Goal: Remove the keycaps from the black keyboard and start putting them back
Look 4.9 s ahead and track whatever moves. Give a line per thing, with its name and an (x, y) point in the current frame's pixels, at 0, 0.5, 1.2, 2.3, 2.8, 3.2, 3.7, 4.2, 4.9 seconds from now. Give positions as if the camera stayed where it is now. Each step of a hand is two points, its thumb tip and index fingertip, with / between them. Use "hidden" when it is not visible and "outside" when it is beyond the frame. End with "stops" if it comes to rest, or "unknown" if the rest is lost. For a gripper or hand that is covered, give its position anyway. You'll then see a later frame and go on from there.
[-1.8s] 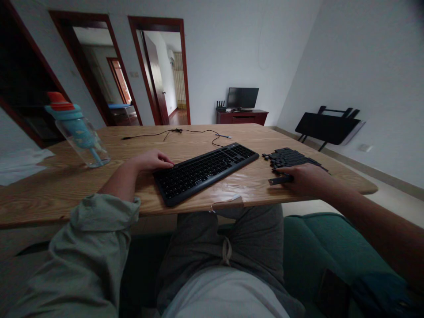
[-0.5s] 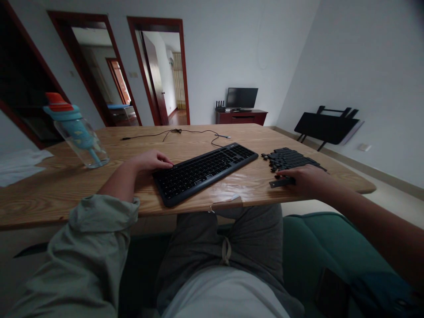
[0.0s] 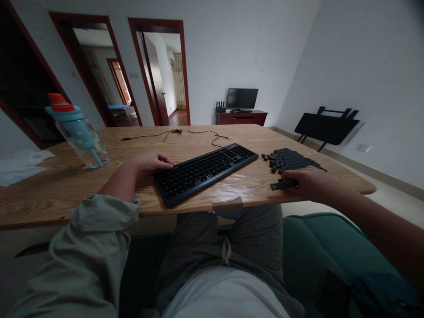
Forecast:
flat black keycap prying tool: (283, 185) (284, 185) (285, 187) (234, 176) (233, 170) (234, 153) (194, 143) (194, 147) (192, 142)
left hand: (173, 169)/(171, 169) (174, 170)/(171, 169) (174, 170)/(171, 169) (174, 170)/(173, 169) (176, 170)/(174, 170) (181, 170)/(177, 171) (177, 162)/(176, 161) (176, 169)/(176, 168) (176, 174)/(175, 170)
right hand: (287, 185)/(283, 183) (289, 183)/(278, 179) (292, 184)/(281, 181) (237, 178)/(229, 163) (236, 170)/(228, 166) (229, 159)/(226, 159) (178, 147)/(185, 158) (180, 154)/(186, 159) (180, 145)/(182, 151)

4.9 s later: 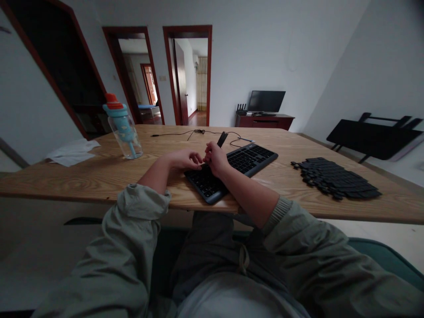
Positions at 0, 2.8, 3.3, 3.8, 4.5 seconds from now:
flat black keycap prying tool: (220, 142) (322, 157) (313, 178) (305, 180) (295, 174)
right hand: (208, 144)/(209, 150) (307, 163)/(305, 164) (311, 186)/(315, 188) (302, 186)/(305, 183) (294, 183)/(300, 182)

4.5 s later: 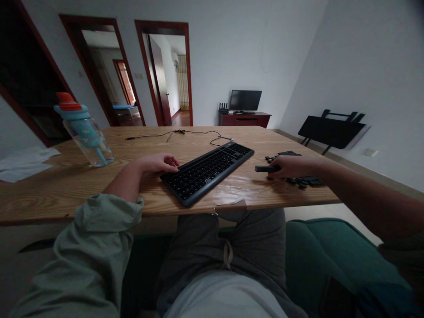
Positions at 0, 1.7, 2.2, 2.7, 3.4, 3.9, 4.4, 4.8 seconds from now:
flat black keycap prying tool: (268, 169) hidden (273, 167) (258, 172) (234, 179) (192, 142) (194, 149) (195, 148)
left hand: (179, 173)/(178, 169) (178, 172)/(178, 168) (178, 172)/(178, 169) (178, 172)/(178, 168) (177, 172)/(175, 172) (170, 165)/(167, 163) (176, 171)/(174, 169) (176, 173)/(174, 170)

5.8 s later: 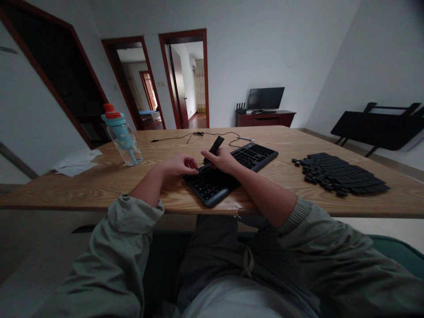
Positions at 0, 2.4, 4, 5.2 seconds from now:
flat black keycap prying tool: (215, 148) (197, 147) (311, 142) (296, 160)
right hand: (201, 152)/(209, 163) (188, 152)/(192, 159) (291, 147)/(299, 152) unknown

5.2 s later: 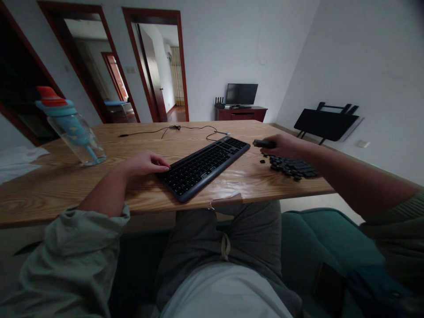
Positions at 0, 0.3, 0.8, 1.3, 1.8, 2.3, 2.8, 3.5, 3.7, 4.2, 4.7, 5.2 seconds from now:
flat black keycap prying tool: (263, 152) (261, 156) (259, 155) (259, 153) (261, 154) (262, 152) (227, 130) (181, 146) stops

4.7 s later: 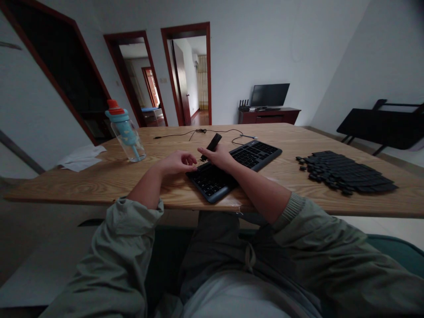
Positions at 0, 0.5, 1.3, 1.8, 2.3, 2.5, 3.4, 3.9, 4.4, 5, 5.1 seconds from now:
flat black keycap prying tool: (212, 146) (213, 147) (202, 144) (195, 143) (185, 147) (195, 144) (201, 173) (229, 161) (291, 158) (297, 156) (296, 156)
left hand: (198, 170)/(196, 166) (197, 173)/(194, 170) (190, 174)/(190, 174) (188, 174)/(190, 176) (186, 172)/(190, 171) (189, 174)/(191, 174) (189, 169)/(187, 172) stops
right hand: (197, 149)/(205, 155) (198, 154)/(206, 157) (192, 148)/(196, 155) (189, 147)/(188, 157) (181, 155)/(182, 161) (187, 149)/(190, 157) (211, 174)/(202, 172) (235, 168)/(227, 166) (291, 168)/(288, 168) (302, 166)/(300, 166) (300, 167)/(299, 166)

